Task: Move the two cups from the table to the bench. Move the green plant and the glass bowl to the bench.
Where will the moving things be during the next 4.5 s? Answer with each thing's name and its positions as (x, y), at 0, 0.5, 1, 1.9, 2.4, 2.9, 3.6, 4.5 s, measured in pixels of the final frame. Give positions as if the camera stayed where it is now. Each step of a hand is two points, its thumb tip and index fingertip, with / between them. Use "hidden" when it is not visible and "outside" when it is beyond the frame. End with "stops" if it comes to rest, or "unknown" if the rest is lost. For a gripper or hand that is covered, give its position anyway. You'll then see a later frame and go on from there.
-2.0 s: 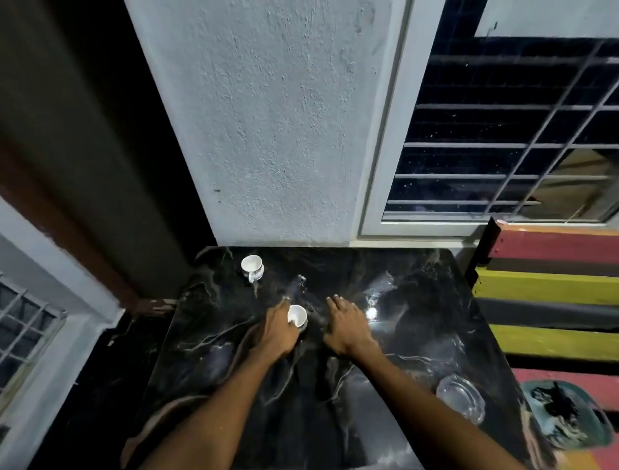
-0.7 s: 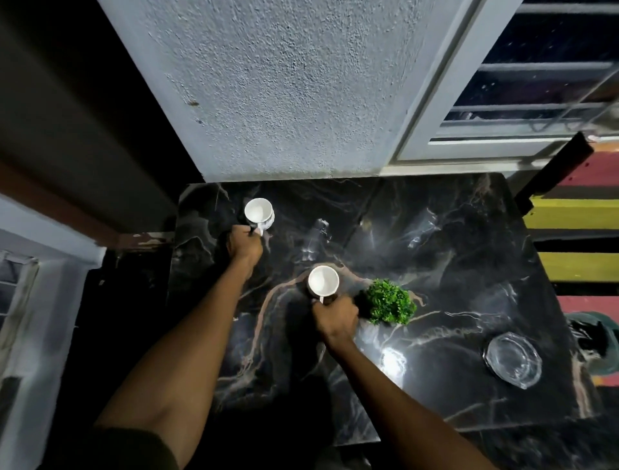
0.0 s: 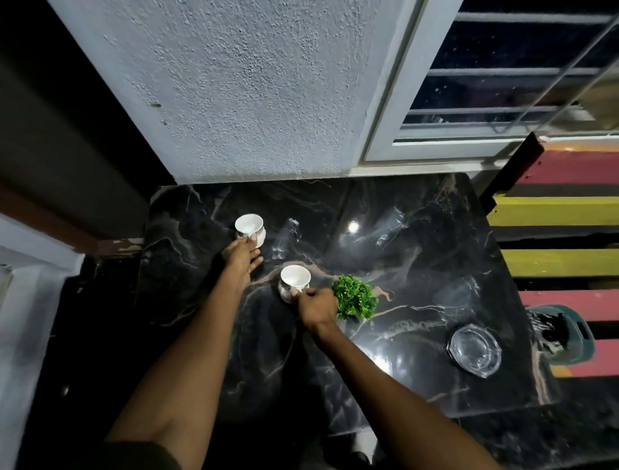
white cup: (250, 229) (334, 262) (532, 283) (507, 255) (482, 251) (482, 257) stops
white cup: (294, 281) (399, 271) (590, 290) (538, 255) (506, 254) stops
left hand: (257, 238)/(254, 237) (336, 285)/(343, 285) (530, 311)/(546, 314) (507, 272)/(514, 270) (480, 269)/(486, 265) (482, 269)/(484, 270) (525, 267)/(523, 260) (451, 366)/(449, 344)
right hand: (292, 290)/(295, 298) (405, 282)/(398, 300) (583, 306)/(608, 333) (534, 267)/(536, 273) (507, 267)/(507, 266) (501, 269)/(507, 270) (544, 268)/(537, 261) (493, 357)/(490, 329)

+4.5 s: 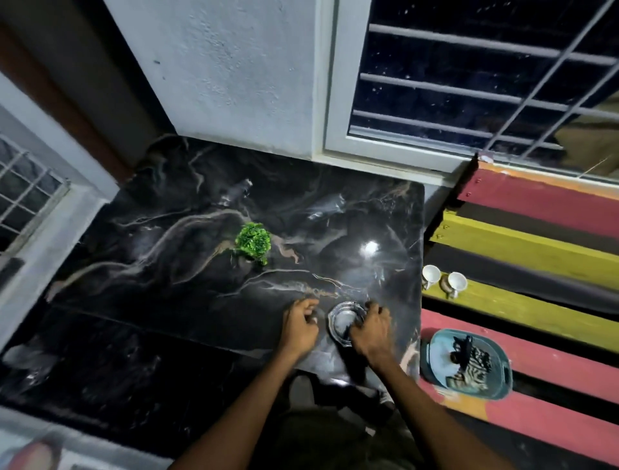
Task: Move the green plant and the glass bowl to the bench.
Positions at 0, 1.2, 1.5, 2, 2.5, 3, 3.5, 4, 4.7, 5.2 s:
small green plant: (253, 241) (262, 244) (300, 255) (414, 267) (509, 278) (506, 284) (495, 287) (487, 290) stops
clear glass bowl: (346, 323) (353, 307) (368, 299) (469, 295) (538, 311) (516, 309) (511, 302) stops
left hand: (311, 322)/(319, 306) (272, 263)/(258, 241) (305, 277)/(293, 250) (417, 293)/(409, 266) (509, 296)/(502, 275) (510, 300)/(499, 281) (498, 300)/(488, 284) (484, 307)/(479, 287) (479, 321)/(482, 311) (447, 372)/(444, 343)
right hand: (354, 330)/(368, 311) (370, 322)/(362, 318) (382, 318)/(377, 313) (487, 316)/(485, 315) (557, 322)/(552, 321) (532, 316)/(527, 318) (526, 309)/(523, 308) (520, 309)/(522, 310) (511, 338)/(509, 329) (486, 379)/(487, 378)

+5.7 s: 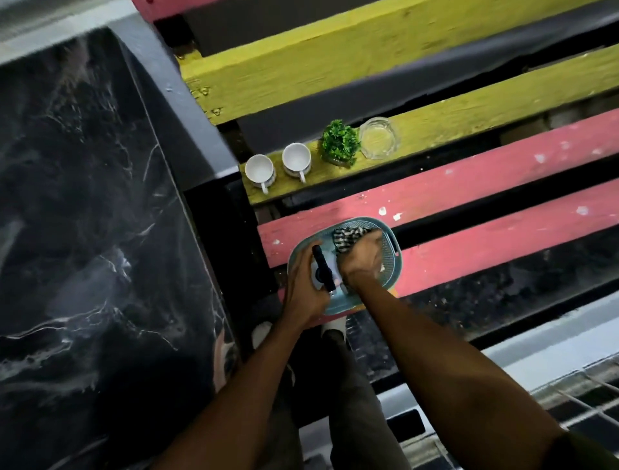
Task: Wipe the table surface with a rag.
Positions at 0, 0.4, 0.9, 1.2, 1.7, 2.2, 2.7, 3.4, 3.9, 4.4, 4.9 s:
white spray bottle with black nozzle: (325, 271) (322, 271) (321, 268) (309, 271) (87, 469) outside outside outside outside outside outside
checkered rag: (350, 241) (355, 244) (345, 239) (335, 229) (184, 346) outside outside outside outside outside outside
left hand: (337, 282)/(319, 245) (338, 286)/(319, 246) (336, 271)/(311, 244) (322, 262)/(294, 238) outside outside outside outside outside outside outside
right hand: (341, 257)/(368, 241) (345, 262)/(374, 257) (352, 244)/(350, 246) (347, 243)/(336, 230) (189, 388)/(175, 365) outside outside outside outside outside outside

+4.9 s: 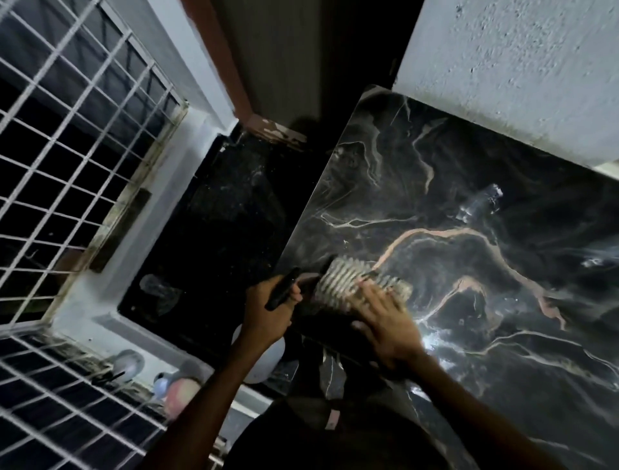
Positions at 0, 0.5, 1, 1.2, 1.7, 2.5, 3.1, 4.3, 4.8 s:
white spray bottle with black nozzle: (260, 345) (243, 339) (241, 306) (247, 303) (275, 311) (343, 310) (356, 311) (377, 338) (293, 291)
checkered rag: (356, 283) (314, 288) (319, 273) (417, 274) (398, 313) (507, 311) (480, 277) (423, 341) (353, 282)
left hand: (289, 299)/(295, 295) (273, 287)/(275, 288) (275, 262)/(278, 263) (282, 265)/(289, 264) (314, 278)/(323, 278) (393, 295)/(404, 299) (397, 278)/(409, 280) (421, 313)/(432, 319) (336, 264)/(343, 267)
right hand: (356, 321)/(350, 293) (321, 317)/(311, 295) (316, 305)/(313, 269) (405, 298)/(416, 270) (388, 344)/(397, 305) (480, 319)/(508, 305) (452, 295)/(484, 267) (417, 364)/(417, 332) (346, 306)/(348, 274)

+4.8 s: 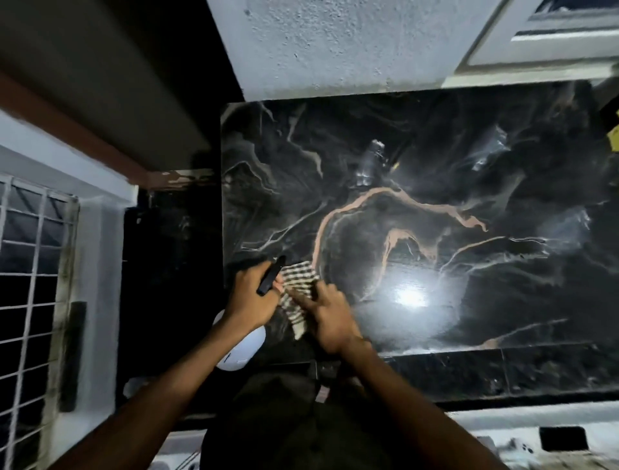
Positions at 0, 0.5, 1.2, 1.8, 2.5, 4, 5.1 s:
white spray bottle with black nozzle: (241, 336) (190, 316) (232, 300) (291, 235) (253, 251) (253, 228) (210, 273)
checkered rag: (298, 291) (260, 275) (309, 276) (454, 207) (436, 140) (260, 171) (247, 231)
left hand: (269, 288)/(276, 287) (235, 272)/(238, 271) (273, 253)/(277, 255) (340, 205)/(340, 209) (275, 209)/(284, 205) (271, 181)/(276, 175) (218, 219)/(222, 218)
right hand: (304, 316)/(290, 287) (259, 309)/(248, 274) (323, 307)/(305, 275) (443, 222)/(450, 205) (422, 147)/(441, 143) (271, 208)/(268, 190) (258, 242)/(246, 238)

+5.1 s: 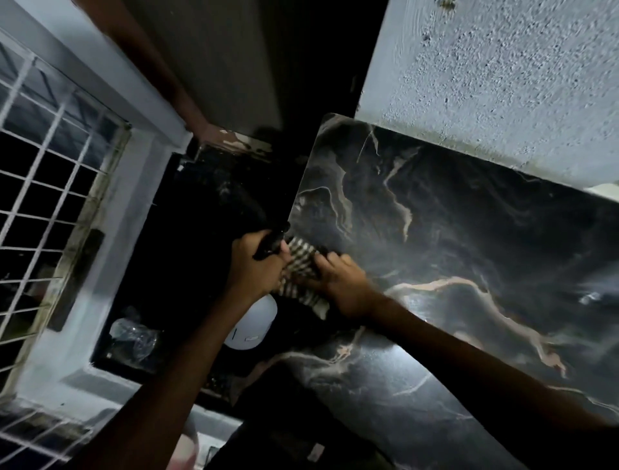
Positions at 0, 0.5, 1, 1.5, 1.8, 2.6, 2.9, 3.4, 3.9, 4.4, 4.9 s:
white spray bottle with black nozzle: (251, 314) (243, 329) (233, 355) (276, 384) (312, 421) outside outside (435, 417) (540, 394) (554, 417) (540, 414)
checkered rag: (303, 269) (287, 307) (285, 327) (343, 343) (516, 402) (427, 431) (565, 382) (525, 388) (546, 392) outside outside
left hand: (281, 252)/(286, 255) (275, 269)/(284, 272) (273, 296)/(282, 299) (328, 338)/(338, 344) (362, 376)/(377, 382) (436, 467)/outside (429, 422)/(438, 421) (496, 382)/(501, 389) (608, 364)/(600, 373) (580, 363)/(604, 368) (557, 349)/(569, 348)
right hand: (311, 289)/(297, 274) (283, 338)/(278, 313) (279, 373)/(276, 331) (322, 382)/(329, 335) (480, 419)/(512, 396) (409, 468)/(411, 429) (534, 405)/(563, 378) (518, 427)/(526, 384) (541, 439)/(549, 388) outside outside

